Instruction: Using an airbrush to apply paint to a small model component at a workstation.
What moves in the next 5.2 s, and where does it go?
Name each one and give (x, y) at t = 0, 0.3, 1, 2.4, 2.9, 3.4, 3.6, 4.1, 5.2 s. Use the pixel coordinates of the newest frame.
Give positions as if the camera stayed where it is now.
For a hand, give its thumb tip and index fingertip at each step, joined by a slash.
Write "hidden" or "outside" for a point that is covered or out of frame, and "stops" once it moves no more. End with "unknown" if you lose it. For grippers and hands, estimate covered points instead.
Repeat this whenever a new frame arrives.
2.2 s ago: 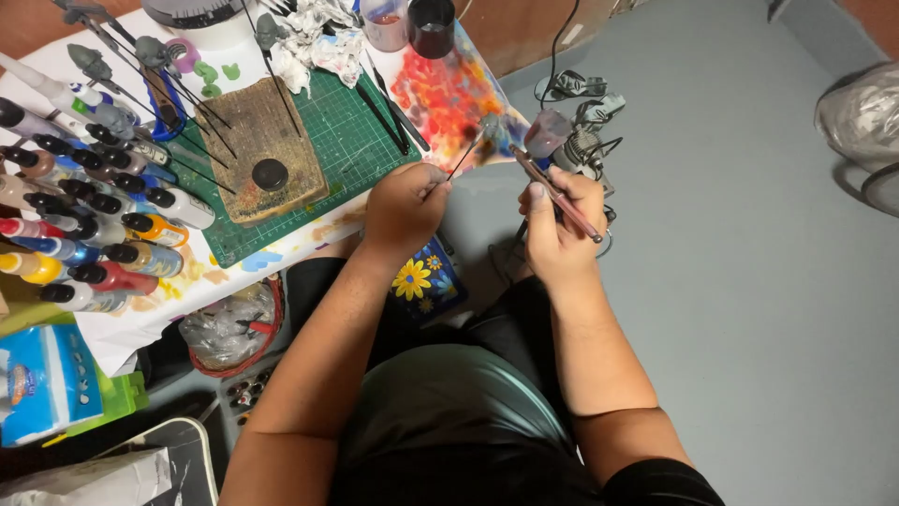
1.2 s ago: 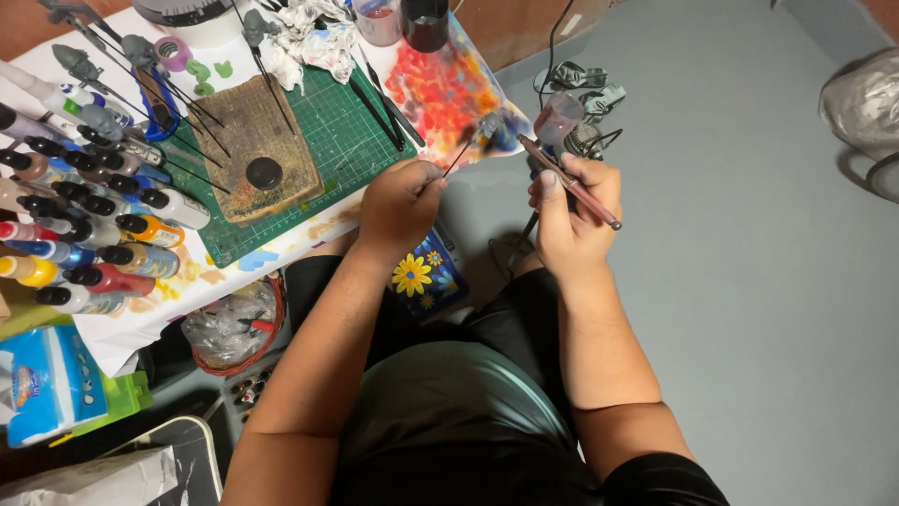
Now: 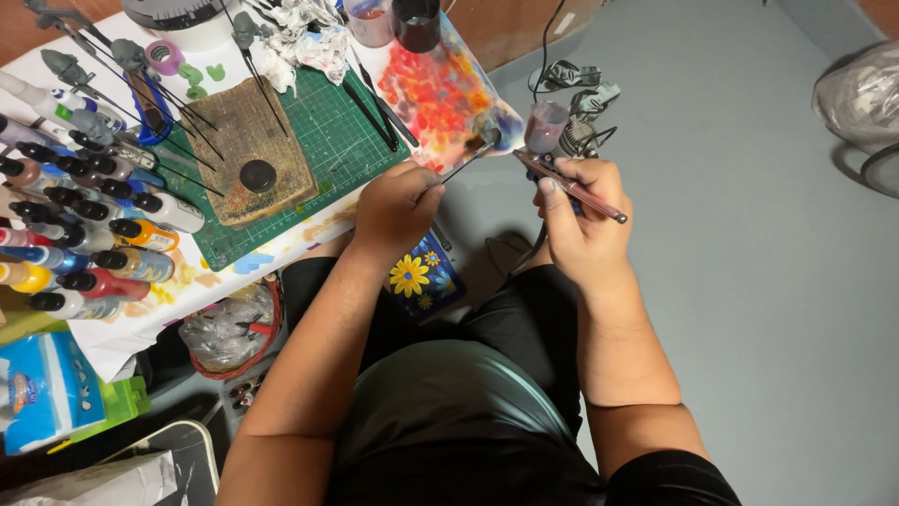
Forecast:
airbrush with red handle and paint cup: (565, 183) (555, 183) (582, 169) (580, 174) (576, 184) (563, 191) (562, 188) (559, 190) (536, 194)
gray model part on a stick: (489, 136) (489, 139) (490, 146) (485, 145) (482, 140) (481, 138) (483, 137) (463, 116) (479, 128)
left hand: (437, 187)/(442, 184) (435, 187)/(441, 184) (437, 187)/(441, 187) (436, 185)/(441, 183) (438, 184)/(441, 180) (435, 186)/(442, 180) (437, 187)/(441, 181) (466, 201)/(472, 197) (483, 203)/(487, 205)
right hand: (550, 177)/(560, 168) (541, 181)/(550, 169) (566, 169)/(573, 155) (567, 171)/(576, 153) (560, 180)/(572, 166) (551, 185)/(561, 174) (549, 185)/(561, 175) (547, 181)/(557, 164) (522, 191)/(537, 179)

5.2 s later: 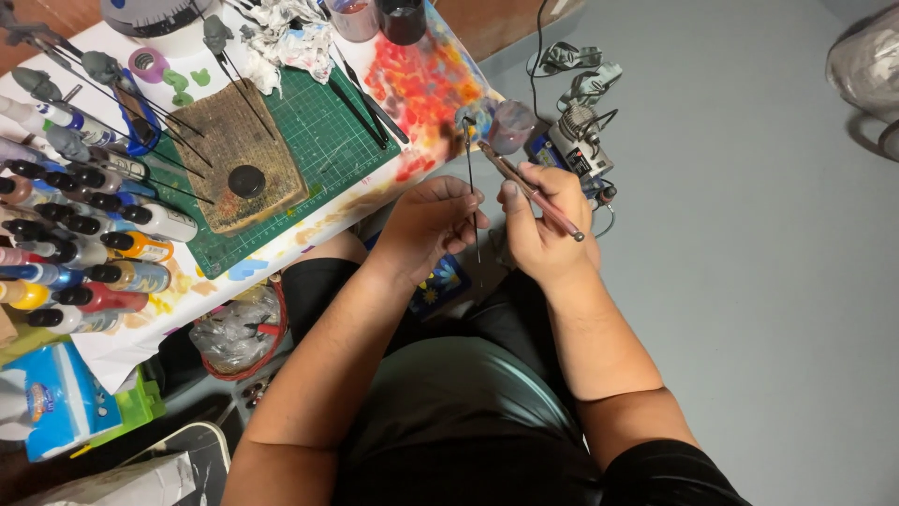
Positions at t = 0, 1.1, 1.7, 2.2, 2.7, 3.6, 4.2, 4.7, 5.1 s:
airbrush with red handle and paint cup: (527, 187) (544, 189) (544, 192) (542, 193) (556, 191) (551, 196) (553, 193) (553, 195) (542, 196)
gray model part on a stick: (466, 121) (466, 120) (472, 139) (476, 145) (469, 145) (473, 142) (470, 140) (465, 133) (468, 127)
left hand: (475, 198)/(479, 200) (471, 202)/(478, 201) (459, 192)/(463, 191) (452, 191)/(449, 193) (451, 192)/(448, 193) (454, 193)/(454, 192) (454, 196)/(455, 193) (458, 199)/(464, 203) (460, 202)/(471, 200)
right hand: (512, 184)/(527, 171) (530, 185)/(544, 171) (531, 186)/(544, 173) (527, 186)/(537, 176) (542, 186)/(551, 174) (535, 190)/(546, 176) (542, 186)/(548, 168) (539, 187)/(551, 164) (528, 190)/(542, 173)

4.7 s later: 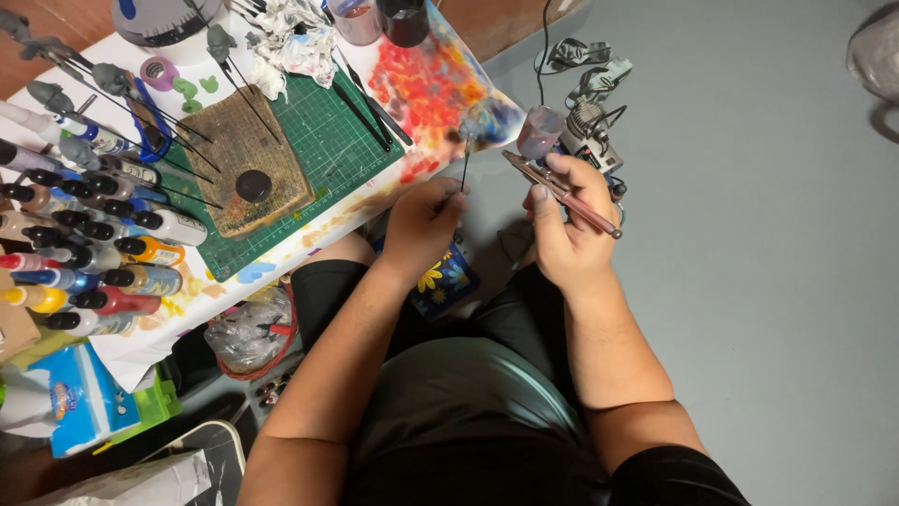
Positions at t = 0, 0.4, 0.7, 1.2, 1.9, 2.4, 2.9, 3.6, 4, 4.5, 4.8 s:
airbrush with red handle and paint cup: (558, 193) (547, 193) (556, 195) (566, 203) (559, 201) (558, 203) (558, 205) (554, 204) (556, 211) (550, 211) (556, 203)
gray model part on a stick: (468, 131) (472, 125) (458, 122) (319, 146) (66, 188) (59, 202) (87, 196) stops
gray model part on a stick: (112, 79) (112, 79) (112, 79) (112, 79) (112, 79) (112, 79) (112, 79) (112, 79) (112, 79) (115, 60) (190, 53)
left hand: (463, 198)/(468, 202) (465, 201)/(476, 199) (458, 200)/(471, 199) (332, 163)/(333, 162) (177, 212)/(197, 209) (171, 217)/(191, 213) (189, 218)/(207, 213) (285, 226)/(269, 195) (258, 129)/(202, 112) (235, 128)/(175, 105) (292, 162)/(274, 119)
right hand: (543, 184)/(555, 161) (532, 188)/(546, 170) (543, 190)/(557, 166) (553, 199)/(563, 179) (545, 198)/(553, 181) (544, 199)/(553, 182) (541, 198)/(550, 182) (539, 199)/(546, 183) (542, 206)/(548, 190) (535, 208)/(542, 191) (540, 200)/(547, 178)

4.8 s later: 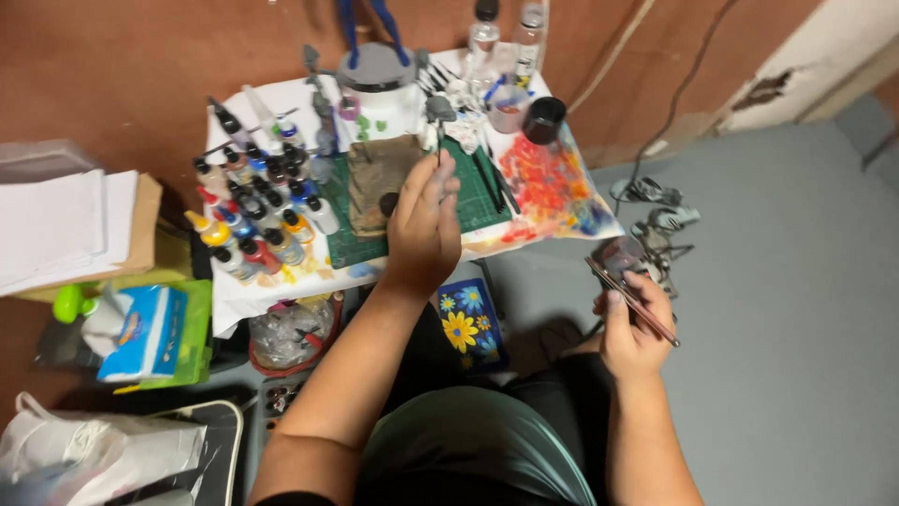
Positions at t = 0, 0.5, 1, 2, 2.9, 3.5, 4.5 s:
airbrush with red handle and paint cup: (629, 298) (666, 271) (651, 244) (632, 247) (644, 248) stops
gray model part on a stick: (438, 108) (575, 169) (580, 177) (584, 188) stops
left hand: (447, 196)/(451, 163) (511, 214)/(520, 206) (513, 203)/(518, 198) (516, 206)/(520, 202) stops
right hand: (615, 291)/(627, 275) (652, 261)/(669, 245) (642, 234)/(651, 221) (621, 242)/(635, 236) (633, 240)/(644, 226) (631, 241)/(644, 235) (630, 242)/(642, 235)

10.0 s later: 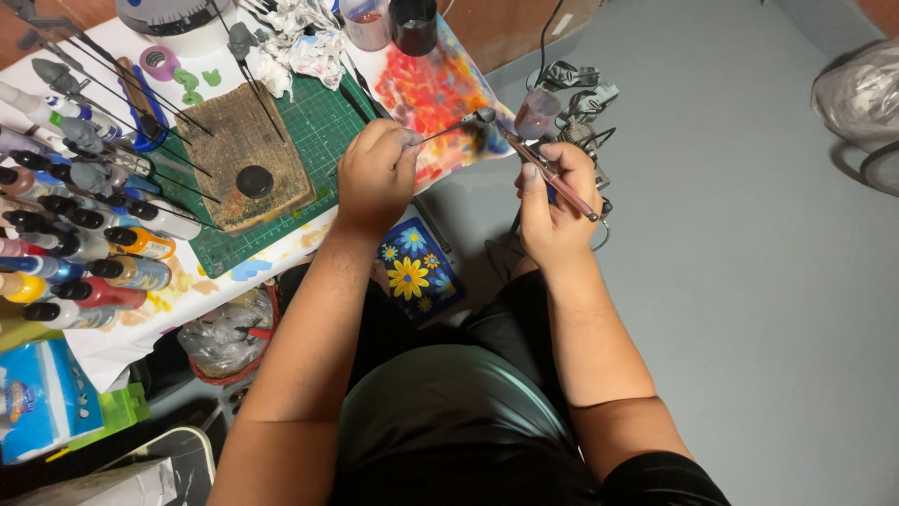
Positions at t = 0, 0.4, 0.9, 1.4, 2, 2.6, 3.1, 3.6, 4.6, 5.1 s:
airbrush with red handle and paint cup: (548, 173) (540, 178) (557, 180) (554, 180) (551, 176) (541, 173) (529, 169) (549, 182) (535, 176) (530, 171)
left hand: (413, 143)/(417, 142) (414, 143)/(417, 142) (412, 142)/(416, 143) (413, 144)/(416, 143) (413, 145)/(416, 144) (413, 144)/(416, 144) (414, 143)/(417, 144) (404, 146)/(412, 159) (426, 129)/(431, 158) (426, 133)/(434, 159)
right hand: (535, 165)/(548, 153) (525, 170)/(538, 158) (543, 171)/(555, 154) (542, 171)/(554, 159) (536, 167)/(551, 156) (527, 165)/(540, 153) (513, 160)/(527, 146) (530, 164)/(541, 146) (523, 167)/(538, 156) (520, 160)/(533, 152)

